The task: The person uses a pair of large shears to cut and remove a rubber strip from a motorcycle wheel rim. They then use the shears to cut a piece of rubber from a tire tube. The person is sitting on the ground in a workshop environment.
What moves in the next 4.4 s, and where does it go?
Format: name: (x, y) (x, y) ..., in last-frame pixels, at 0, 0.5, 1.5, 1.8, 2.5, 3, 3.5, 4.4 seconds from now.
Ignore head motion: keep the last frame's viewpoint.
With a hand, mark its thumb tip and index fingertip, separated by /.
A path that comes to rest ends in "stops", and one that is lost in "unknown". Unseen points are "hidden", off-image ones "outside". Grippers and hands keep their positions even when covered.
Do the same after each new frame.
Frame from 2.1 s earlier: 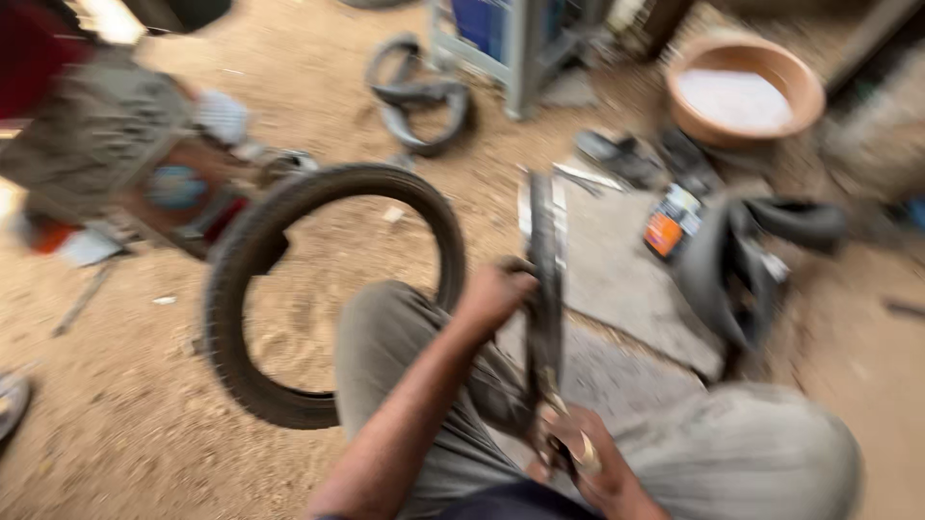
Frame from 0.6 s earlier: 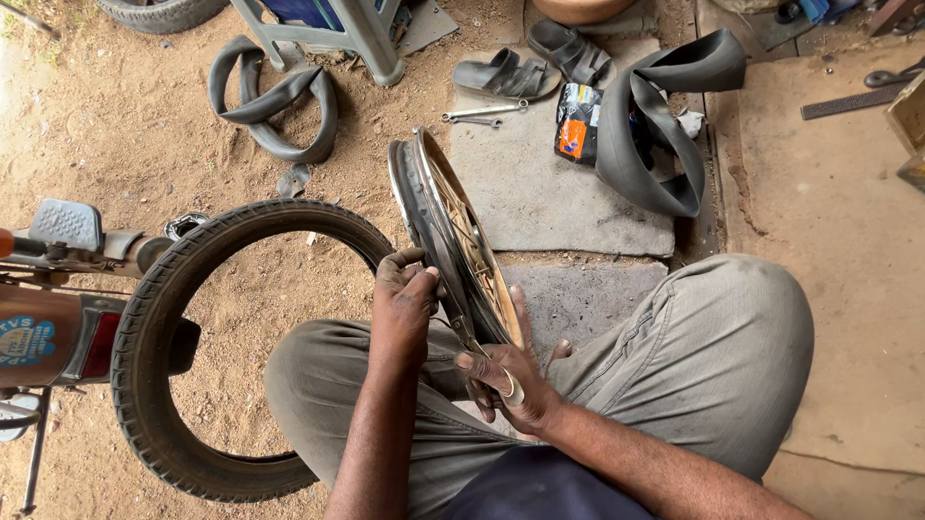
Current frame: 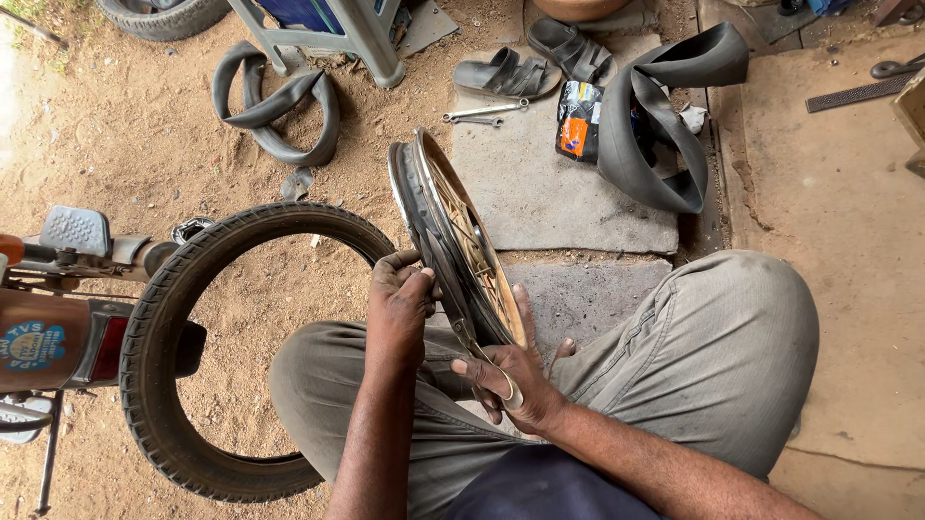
spoked metal wheel rim: (457, 246) (458, 244) (457, 244) (437, 239) (431, 254) (419, 258) (418, 260) (447, 260)
large metal shears: (468, 339) (464, 324) (485, 349) (505, 279) (399, 193) (409, 182) (443, 158) (447, 153)
left hand: (425, 272)/(417, 255) (430, 272)/(421, 256) (420, 274)/(410, 256) (429, 272)/(420, 258) (443, 284)/(434, 245) (436, 283)/(417, 244) (434, 272)/(424, 240) (420, 201)/(422, 221)
right hand: (458, 363)/(482, 390) (460, 343)/(483, 374) (488, 371)/(501, 402) (491, 333)/(506, 341) (413, 238)/(431, 226) (424, 221)/(441, 215) (439, 210)/(451, 211) (447, 198)/(456, 197)

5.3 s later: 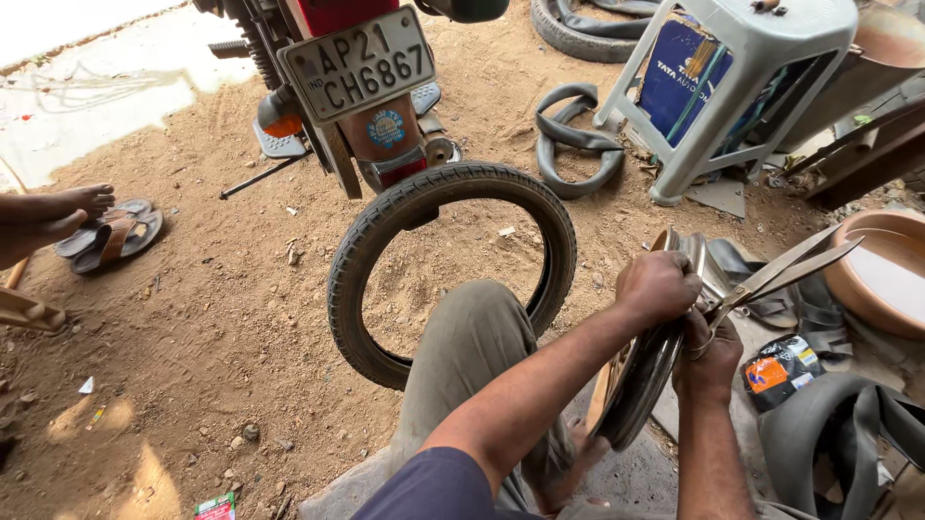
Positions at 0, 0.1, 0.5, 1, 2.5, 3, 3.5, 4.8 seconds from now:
spoked metal wheel rim: (650, 347) (652, 342) (654, 328) (658, 338) (690, 361) (681, 359) (691, 349) (707, 349)
large metal shears: (739, 295) (733, 297) (737, 314) (741, 318) (759, 377) (754, 394) outside (667, 459)
thin black rubber strip: hidden hidden hidden hidden hidden hidden (609, 442) (650, 435)
left hand: (689, 283)/(685, 287) (688, 285)/(683, 289) (679, 314)/(672, 317) (680, 334)/(688, 320) (643, 406)/(635, 396) (653, 408)/(648, 411) (646, 409)/(641, 412) (666, 405)/(659, 407)
right hand: (693, 310)/(690, 304) (689, 315)/(687, 309) (687, 331)/(685, 326) (691, 336)/(695, 339) (699, 384)/(698, 392) (691, 414)/(693, 428) outside (672, 501)/outside

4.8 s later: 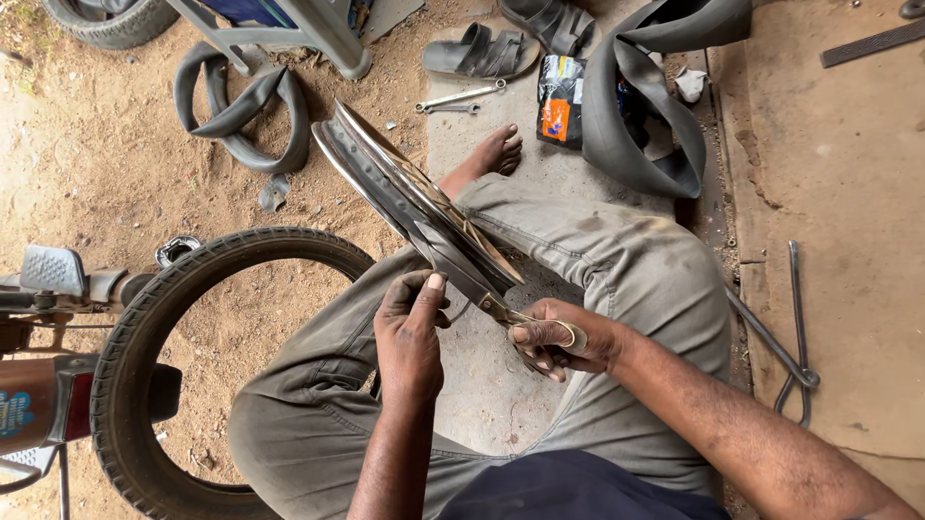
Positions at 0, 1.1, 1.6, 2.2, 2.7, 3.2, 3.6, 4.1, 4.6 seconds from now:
spoked metal wheel rim: (412, 202) (409, 198) (409, 195) (403, 191) (400, 192) (400, 192) (414, 198) (424, 202) (421, 220)
large metal shears: (488, 302) (478, 297) (470, 283) (454, 267) (454, 268) (451, 261) (469, 275) (485, 291) (495, 305)
thin black rubber strip: (454, 309) (449, 311) (445, 301) (437, 281) (439, 284) (442, 280) (457, 299) (464, 303) hidden
left hand: (435, 280)/(441, 280) (424, 280)/(435, 281) (427, 278)/(439, 279) (433, 284)/(440, 281) (433, 289)/(441, 284) (440, 293)/(446, 284) (459, 315)/(465, 313) (466, 318)/(472, 322) (426, 235)/(423, 229)
right hand: (515, 330)/(536, 350) (487, 336)/(517, 351) (476, 319)/(508, 330) (459, 298)/(490, 312) (458, 302)/(491, 313) (462, 286)/(481, 307) (488, 301)/(503, 320) (495, 323)/(521, 336) (497, 331)/(512, 344)

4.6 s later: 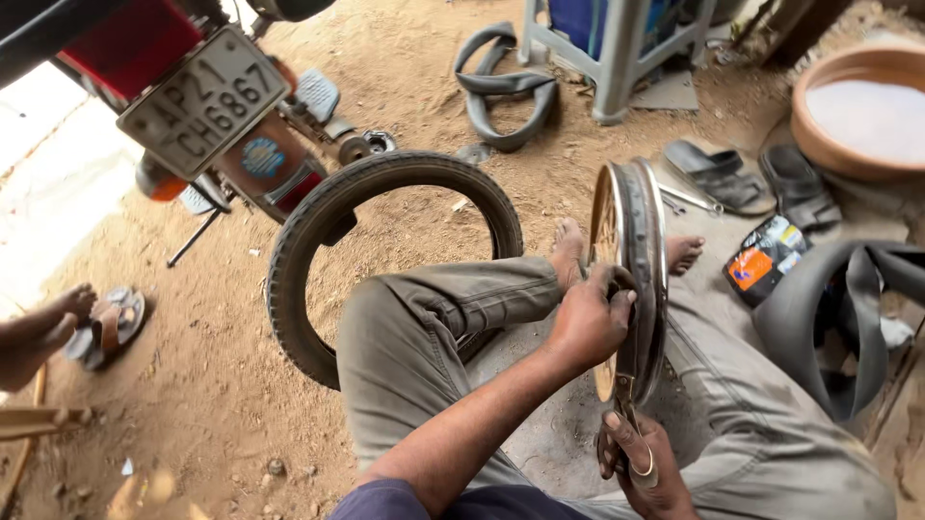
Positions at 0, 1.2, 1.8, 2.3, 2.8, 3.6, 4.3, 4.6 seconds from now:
large metal shears: (623, 393) (627, 371) (621, 398) (619, 383) (629, 387) (624, 393) (622, 390) (619, 399)
left hand: (627, 297)/(623, 289) (634, 307)/(622, 307) (622, 319)/(612, 328) (624, 325)/(617, 334) (627, 333)/(613, 342) (621, 341)/(612, 349) (616, 348)/(613, 354) (615, 363)/(607, 373)
right hand: (611, 415)/(610, 435) (621, 393)/(620, 419) (601, 429)/(607, 452) (594, 412)/(602, 431) (636, 422)/(625, 447) (618, 433)/(616, 458) (615, 428)/(616, 456) (618, 436)/(622, 467)

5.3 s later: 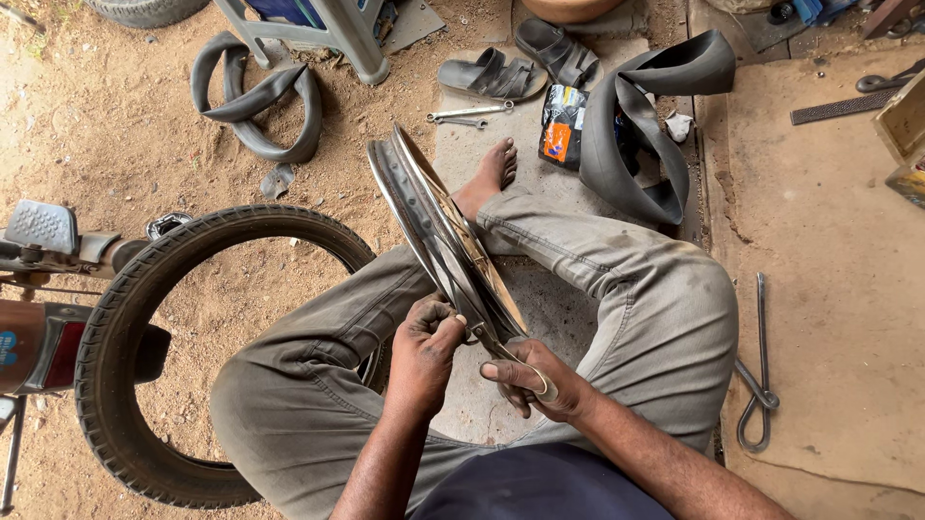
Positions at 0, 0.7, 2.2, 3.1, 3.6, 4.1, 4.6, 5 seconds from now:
spoked metal wheel rim: (445, 234) (447, 254) (443, 249) (447, 252) (443, 242) stops
large metal shears: (481, 332) (497, 368) (491, 355) (485, 342) (481, 337) (552, 268) (532, 253) (526, 257)
thin black rubber strip: (460, 313) (454, 342) (458, 346) (463, 355) (477, 386) (421, 346) hidden hidden
left hand: (461, 321)/(457, 332) (451, 349)/(448, 363) (457, 361)/(456, 368) (462, 373)/(458, 378) (456, 386)/(460, 385) (395, 324)/(398, 324) (420, 284)/(416, 281) (421, 261)/(416, 267)
right hand: (490, 366)/(513, 384) (506, 408)/(531, 427) (507, 389)/(527, 406) (497, 367)/(514, 389) (504, 370)/(506, 390) (555, 307)/(554, 326) (504, 301)/(515, 291) (500, 306)/(507, 296)

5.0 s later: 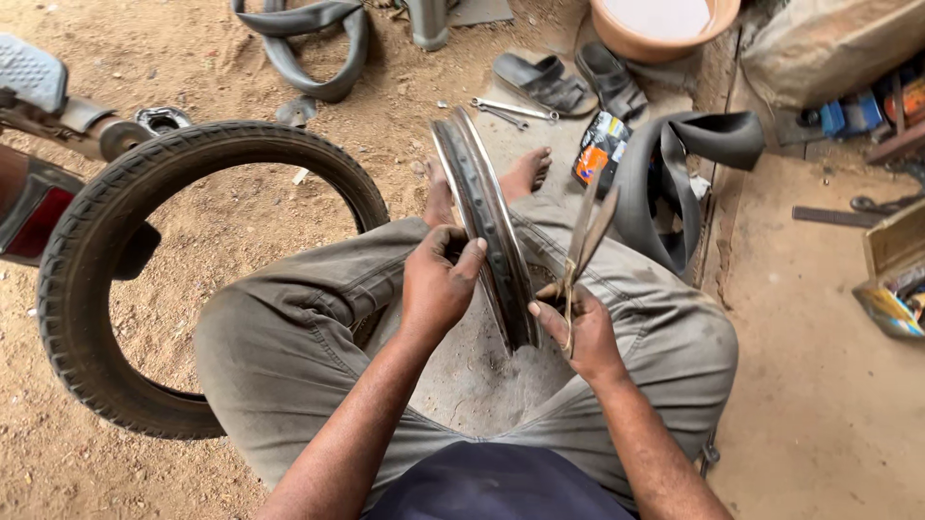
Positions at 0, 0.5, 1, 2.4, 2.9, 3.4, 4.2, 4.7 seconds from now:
spoked metal wheel rim: (483, 231) (464, 237) (498, 181) (493, 139) (486, 137) (473, 136) (473, 150) (466, 160)
large metal shears: (572, 267) (532, 291) (553, 193) (537, 66) (511, 106) (534, 89) (508, 121) (563, 94)
left hand: (480, 241)/(468, 246) (456, 266)/(452, 264) (486, 149)/(476, 153) (460, 191)/(463, 168) (457, 228)/(456, 208) (455, 227)/(454, 214) (452, 173)/(442, 155) (450, 184)/(445, 169)
right hand: (533, 308)/(540, 300) (505, 338)/(515, 326) (529, 228)/(540, 223) (518, 110)/(531, 110) (494, 157)/(506, 164) (504, 142)/(505, 143) (492, 175)/(497, 179) (527, 140)/(530, 150)

